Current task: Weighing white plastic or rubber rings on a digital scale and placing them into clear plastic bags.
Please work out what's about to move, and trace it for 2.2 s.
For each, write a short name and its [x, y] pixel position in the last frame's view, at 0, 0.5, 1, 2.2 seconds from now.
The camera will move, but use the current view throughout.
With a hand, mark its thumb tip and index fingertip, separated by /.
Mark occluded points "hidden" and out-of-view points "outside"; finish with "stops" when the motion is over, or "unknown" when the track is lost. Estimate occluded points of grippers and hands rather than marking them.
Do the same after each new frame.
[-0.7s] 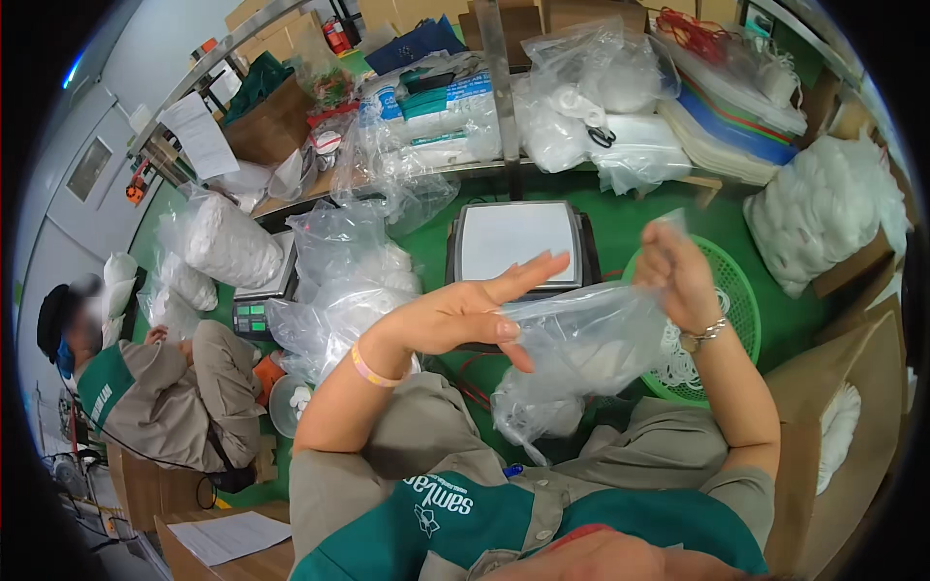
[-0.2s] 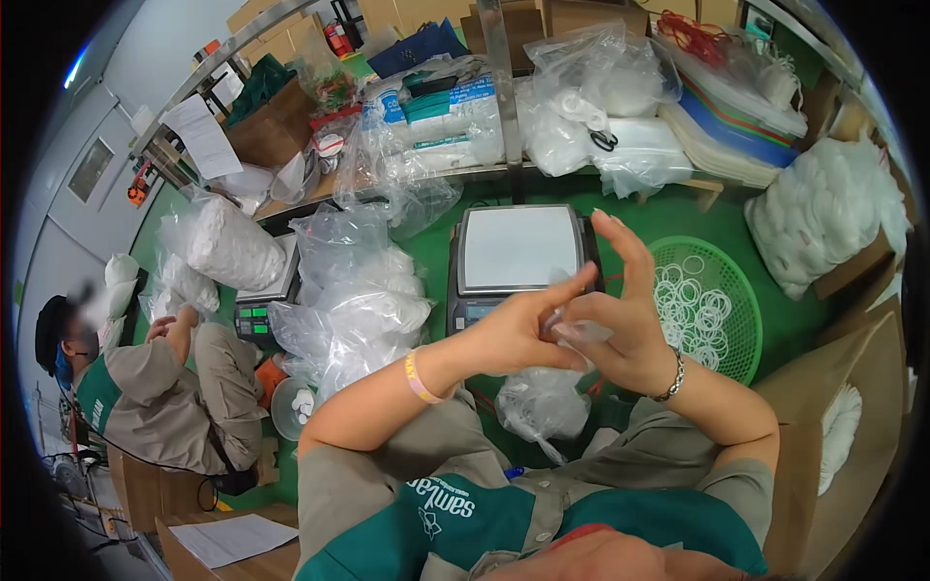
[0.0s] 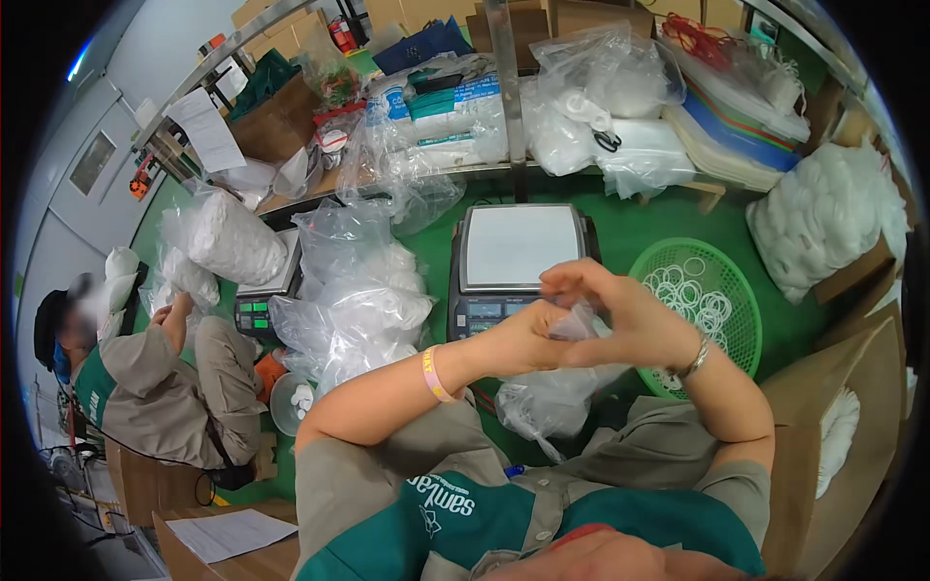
clear plastic bag of white rings: [574, 363] [540, 356] [566, 343] [528, 347]
left hand: [596, 354]/[603, 336] [573, 288]/[570, 291] [547, 300]/[556, 281] [606, 357]/[621, 326]
right hand: [576, 331]/[559, 305] [594, 320]/[593, 316] [570, 312]/[562, 288] [569, 371]/[555, 301]

